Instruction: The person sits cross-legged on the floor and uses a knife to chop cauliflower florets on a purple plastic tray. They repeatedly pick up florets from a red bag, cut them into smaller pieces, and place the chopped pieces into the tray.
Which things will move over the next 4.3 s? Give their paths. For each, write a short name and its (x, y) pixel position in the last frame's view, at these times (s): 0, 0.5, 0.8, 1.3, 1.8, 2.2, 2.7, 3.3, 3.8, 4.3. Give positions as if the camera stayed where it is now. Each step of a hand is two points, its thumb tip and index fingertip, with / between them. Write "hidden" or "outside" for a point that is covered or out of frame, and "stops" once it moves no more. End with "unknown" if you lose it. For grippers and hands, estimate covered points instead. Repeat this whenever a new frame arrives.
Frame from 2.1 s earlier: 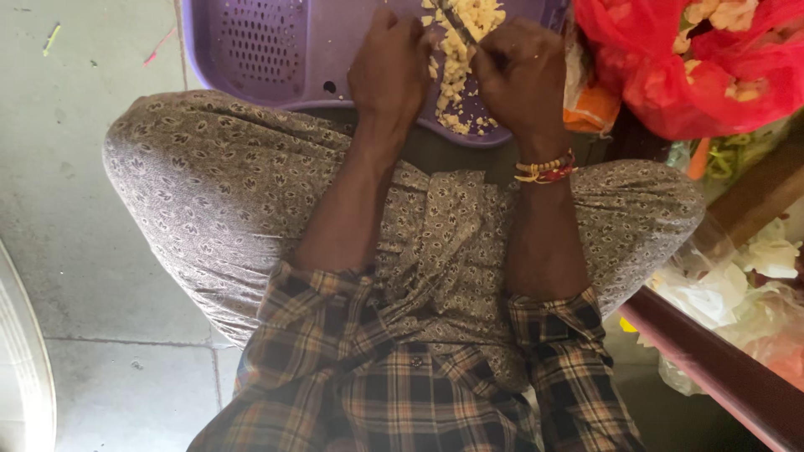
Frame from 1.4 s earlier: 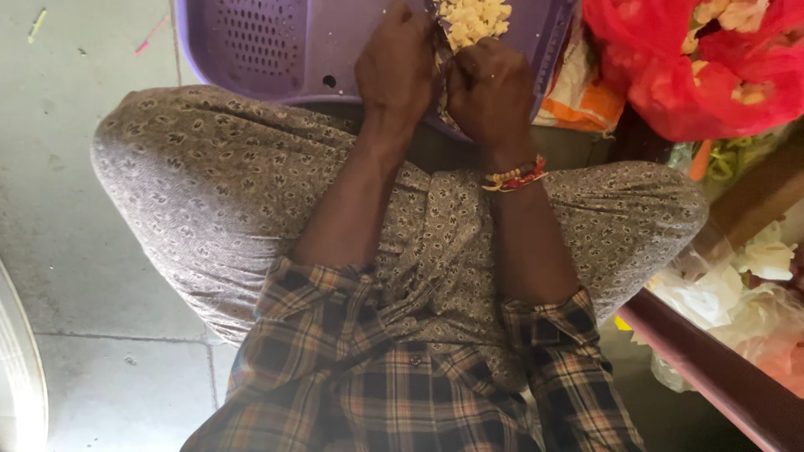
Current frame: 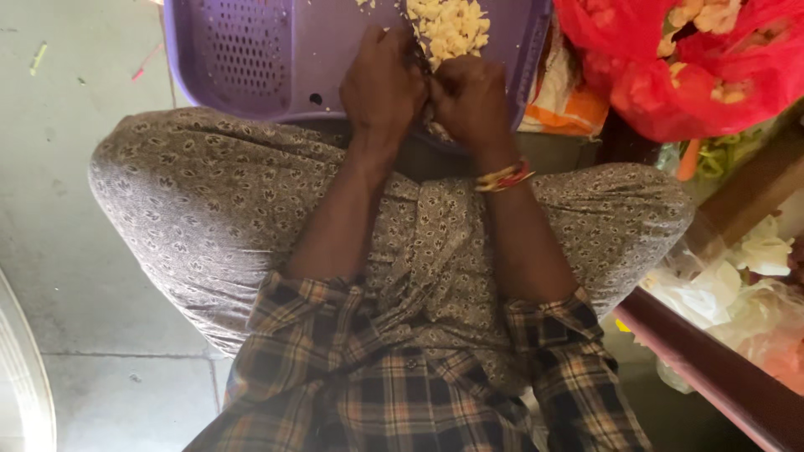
small dark kitchen knife: (421, 53) (453, 58) (441, 52) (481, 33) (507, 33) (496, 26) (481, 86) hidden hidden hidden
handful of chopped cauliflower: (450, 28) (450, 28) (450, 28) (450, 28) (479, 51) (474, 59) (422, 52) hidden hidden hidden
left hand: (410, 57)/(405, 36) (374, 50)/(365, 13) (398, 62)/outside (412, 100)/(407, 51) (495, 73)/(453, 12) (479, 83)/(478, 42) (442, 57)/(459, 44) (496, 88)/(503, 80) (501, 133)/(522, 114) (501, 143)/(523, 126)
right hand: (431, 80)/(438, 81) (462, 75)/(465, 76) (450, 75)/(460, 80) (498, 48)/(507, 48) (522, 40)/(523, 40) (520, 52)/(528, 53) (499, 100)/(498, 99) (562, 84)/(564, 75) (718, 211)/(723, 209) (723, 227)/(726, 227)

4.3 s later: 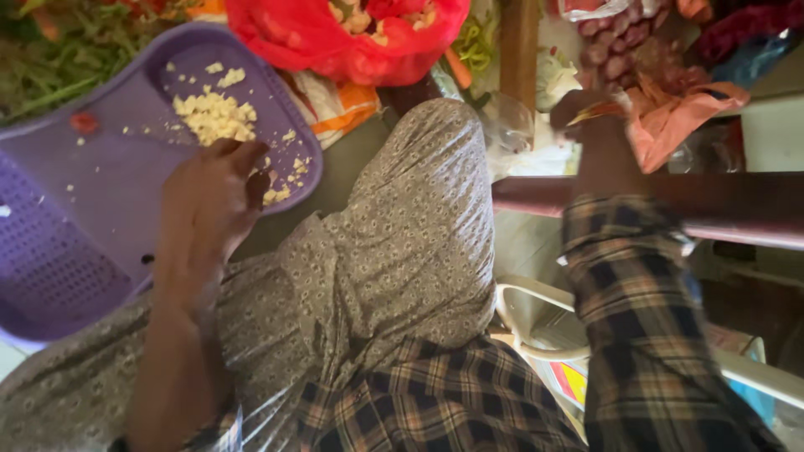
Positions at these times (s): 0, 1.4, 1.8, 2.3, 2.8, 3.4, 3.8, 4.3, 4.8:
small dark kitchen knife: hidden (167, 132) (167, 132) (167, 132) (164, 127) (160, 121) (179, 130) (177, 154) (174, 140)
red plastic bag: (352, 28) (352, 28) (352, 28) outside (342, 11) stops
cauliflower floret: hidden hidden hidden outside (249, 145) (194, 173) (173, 165) (186, 163) (182, 163)
left hand: (260, 180)/(265, 153) (238, 160)/(244, 150) (242, 168)/(244, 158) (258, 163)/(249, 158) (103, 155)/(93, 137) (209, 177)/(167, 176) (176, 177)/(155, 157) (189, 172)/(174, 159) (184, 172)/(162, 152)
right hand: (552, 63)/(555, 60) outside outside outside (264, 143)/(251, 122) (219, 140)/(208, 116) (223, 140)/(218, 135) (213, 172)/(212, 166) (214, 144)/(209, 141)

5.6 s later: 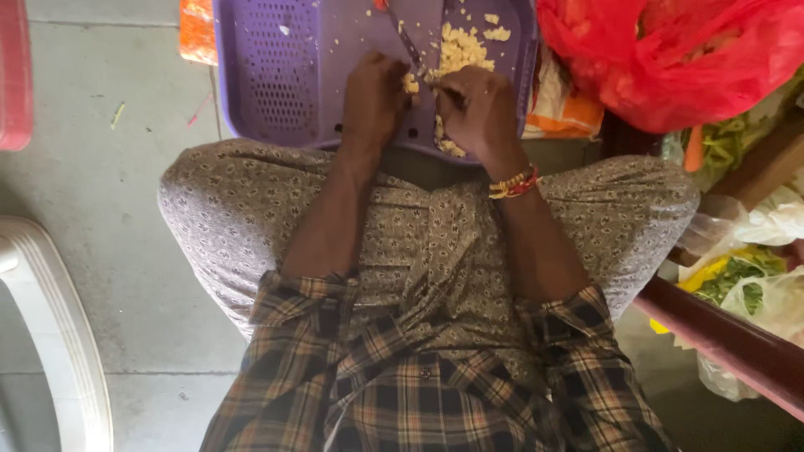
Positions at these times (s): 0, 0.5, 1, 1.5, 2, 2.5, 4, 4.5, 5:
small dark kitchen knife: (420, 65) (419, 78) (426, 78) (418, 71) (410, 82) (408, 82) (409, 81) (410, 77) (400, 82)
left hand: (404, 91)/(405, 63) (406, 89)/(398, 74) (412, 93)/(409, 67) (410, 93)/(409, 70) (409, 91)/(414, 77) (394, 82)/(390, 56) (400, 83)/(408, 68) stops
right hand: (444, 86)/(433, 81) (429, 103)/(427, 95) (446, 95)/(447, 92) (435, 95)/(433, 89) (424, 104)/(425, 101) (430, 98)/(426, 88) (430, 104)/(430, 99) (432, 93)/(435, 86) (430, 100)/(430, 94)

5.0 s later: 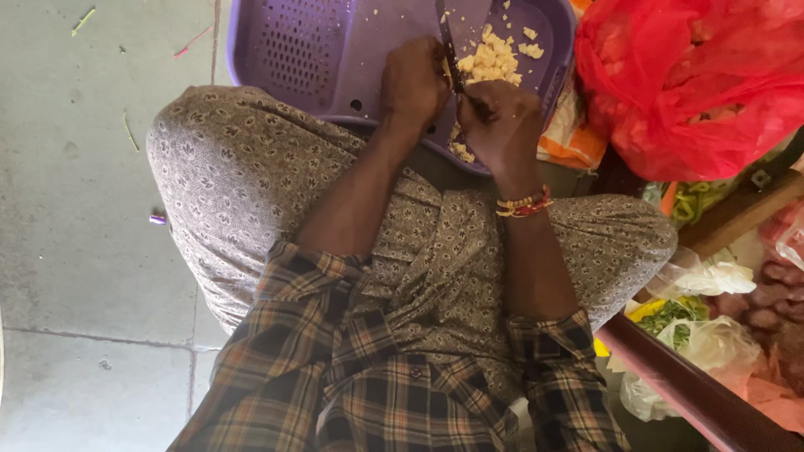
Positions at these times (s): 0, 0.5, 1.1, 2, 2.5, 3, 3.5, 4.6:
small dark kitchen knife: (454, 69) (455, 65) (486, 52) (602, 25) (620, 2) (620, 2) (620, 2) (461, 39)
red plastic bag: (693, 83) (693, 83) (693, 83) (721, 83) (709, 91) (715, 104) (720, 87) (715, 73)
cauliflower floret: (446, 68) (446, 67) (470, 75) hidden hidden hidden hidden hidden
left hand: (438, 72)/(443, 53) (442, 68)/(442, 62) (452, 84)/(462, 61) (703, 37)/(705, 37) (693, 10)/(686, 14) (738, 54)/(724, 58) (758, 129)/outside (415, 62)/(427, 41)
right hand: (467, 93)/(468, 88) (463, 96)/(469, 97) (508, 67)/(511, 63) (547, 76)/(562, 55) (709, 104)/(762, 79) (790, 187)/outside (783, 186)/outside (464, 81)/(473, 70)

